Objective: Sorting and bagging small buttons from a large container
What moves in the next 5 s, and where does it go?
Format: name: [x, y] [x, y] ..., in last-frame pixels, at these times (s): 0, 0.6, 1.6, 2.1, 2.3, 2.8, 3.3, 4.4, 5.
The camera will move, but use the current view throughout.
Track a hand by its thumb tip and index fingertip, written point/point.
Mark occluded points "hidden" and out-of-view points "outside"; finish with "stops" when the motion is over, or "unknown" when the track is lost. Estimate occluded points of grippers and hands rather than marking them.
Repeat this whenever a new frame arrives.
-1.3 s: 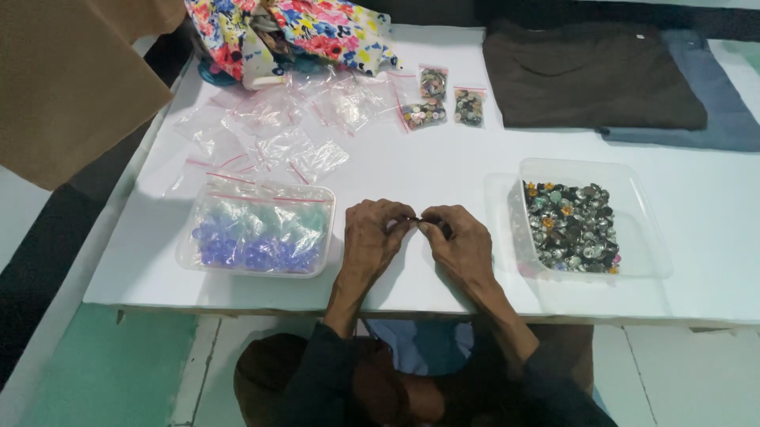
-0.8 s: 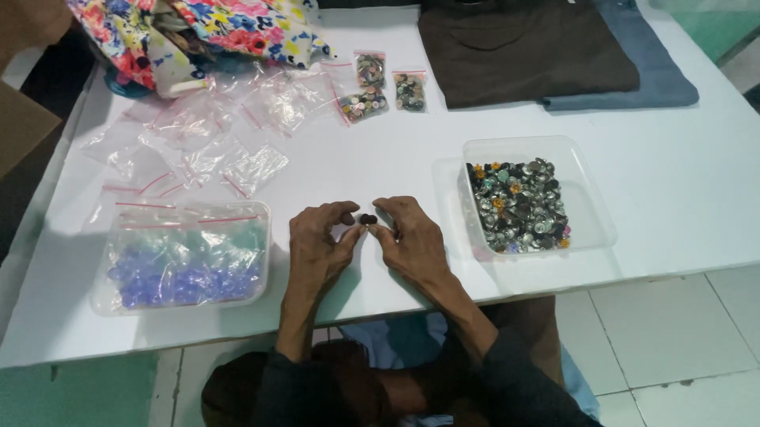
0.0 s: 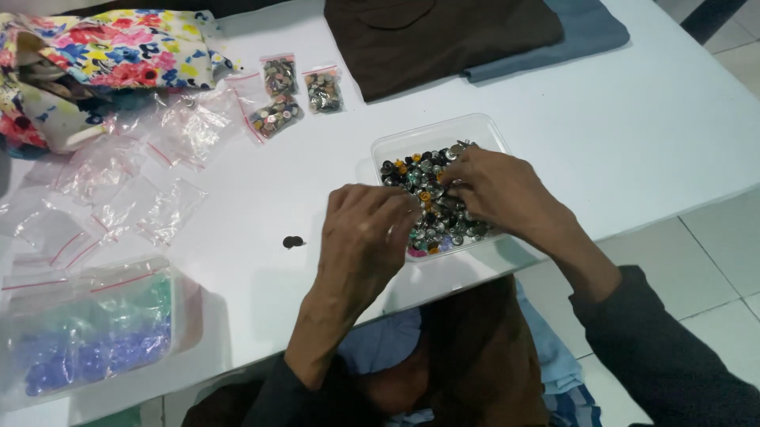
left hand: [416, 212]/[414, 208] [431, 203]/[436, 201] [437, 194]/[446, 197] [450, 207]/[453, 199] [439, 211]/[445, 208] [436, 211]/[448, 203] [446, 189]/[455, 188] [456, 200]/[456, 206] [453, 187]/[462, 179]
right hand: [456, 196]/[447, 188] [469, 183]/[463, 179] [466, 169]/[457, 156] [467, 170]/[459, 159] [465, 169]/[457, 157] [466, 170]/[458, 159] [480, 161]/[468, 151] stops

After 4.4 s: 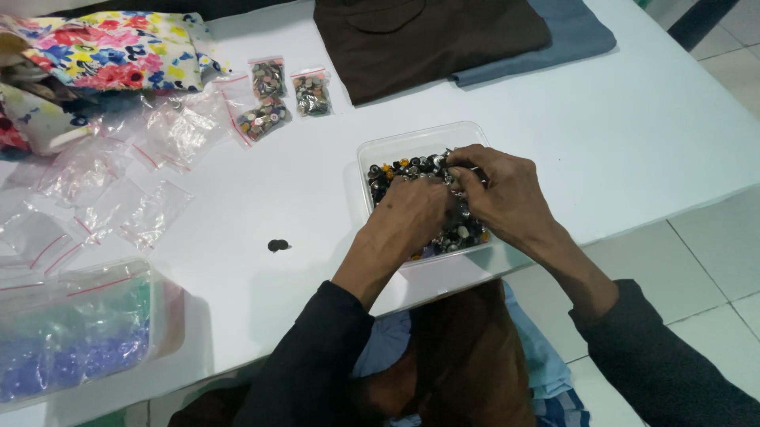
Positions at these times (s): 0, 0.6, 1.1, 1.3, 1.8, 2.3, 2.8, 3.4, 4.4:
small dark button: hidden hidden hidden hidden hidden [285, 266] [263, 259] [268, 255] hidden
small dark button: hidden hidden hidden hidden hidden [303, 260] [280, 251] [283, 249] hidden
left hand: [440, 206]/[441, 211] [435, 193]/[444, 185] [439, 192]/[450, 184] [443, 193]/[451, 182] [428, 184]/[445, 171] [286, 267]/[284, 264] [269, 266]/[264, 255] [272, 262]/[262, 244] [314, 257]/[301, 244]
right hand: [458, 169]/[447, 159] [460, 170]/[447, 159] [456, 174]/[444, 162] [457, 174]/[447, 160] [459, 169]/[450, 158] [315, 259]/[299, 257] [285, 256]/[281, 244] [285, 255]/[284, 231] [330, 272]/[322, 259]

